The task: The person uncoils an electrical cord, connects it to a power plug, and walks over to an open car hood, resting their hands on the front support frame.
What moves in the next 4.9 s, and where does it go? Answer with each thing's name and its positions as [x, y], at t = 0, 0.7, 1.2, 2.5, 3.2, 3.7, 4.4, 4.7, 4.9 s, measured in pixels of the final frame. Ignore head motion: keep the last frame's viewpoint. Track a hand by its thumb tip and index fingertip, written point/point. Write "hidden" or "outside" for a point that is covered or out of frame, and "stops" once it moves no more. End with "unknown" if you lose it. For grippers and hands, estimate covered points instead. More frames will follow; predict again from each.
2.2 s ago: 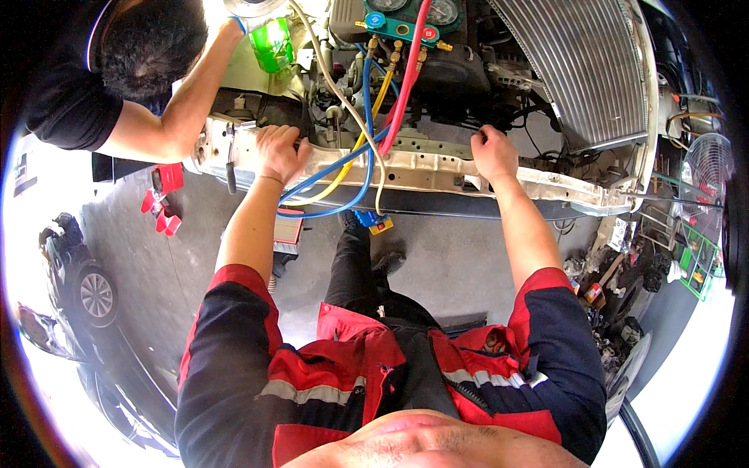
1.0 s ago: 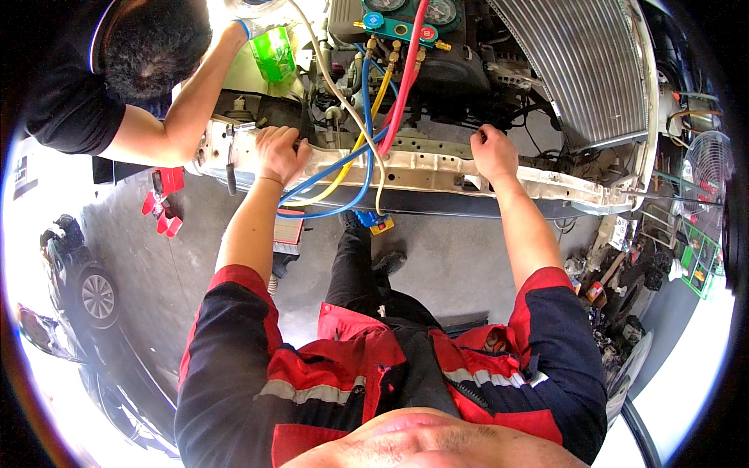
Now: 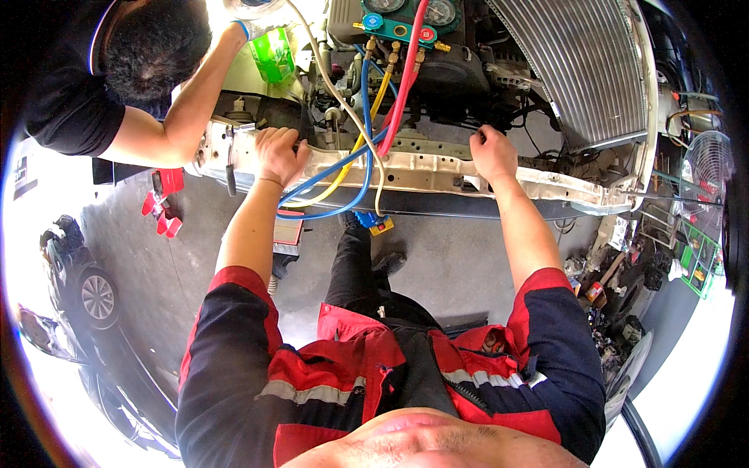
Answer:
right hand: [476, 134]/[480, 133] [476, 134]/[480, 133] [475, 134]/[481, 135] [476, 135]/[481, 133] [475, 138]/[479, 139] [475, 147]/[479, 147] [476, 154]/[481, 153] stops

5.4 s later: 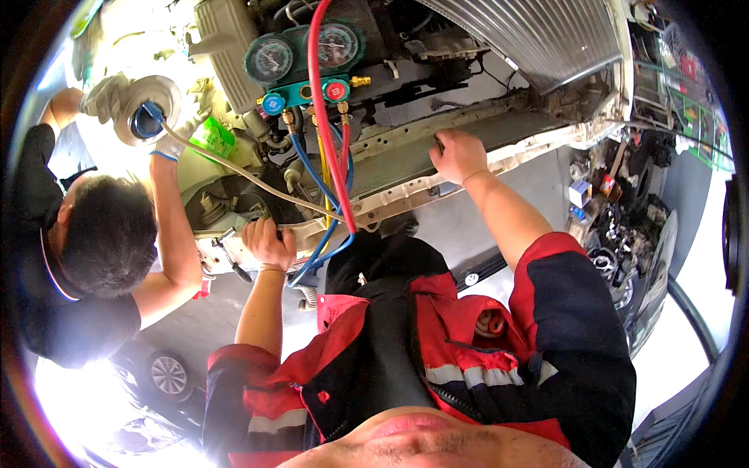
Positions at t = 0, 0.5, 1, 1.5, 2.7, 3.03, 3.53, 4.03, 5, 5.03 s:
left hand: [286, 226]/[277, 229] [284, 227]/[275, 231] [282, 225]/[273, 230] [279, 221]/[271, 224] [278, 214]/[270, 218] stops
right hand: [436, 146]/[440, 140] [431, 146]/[438, 140] [430, 142]/[435, 137] [429, 139]/[435, 132] [434, 129]/[438, 118] stops

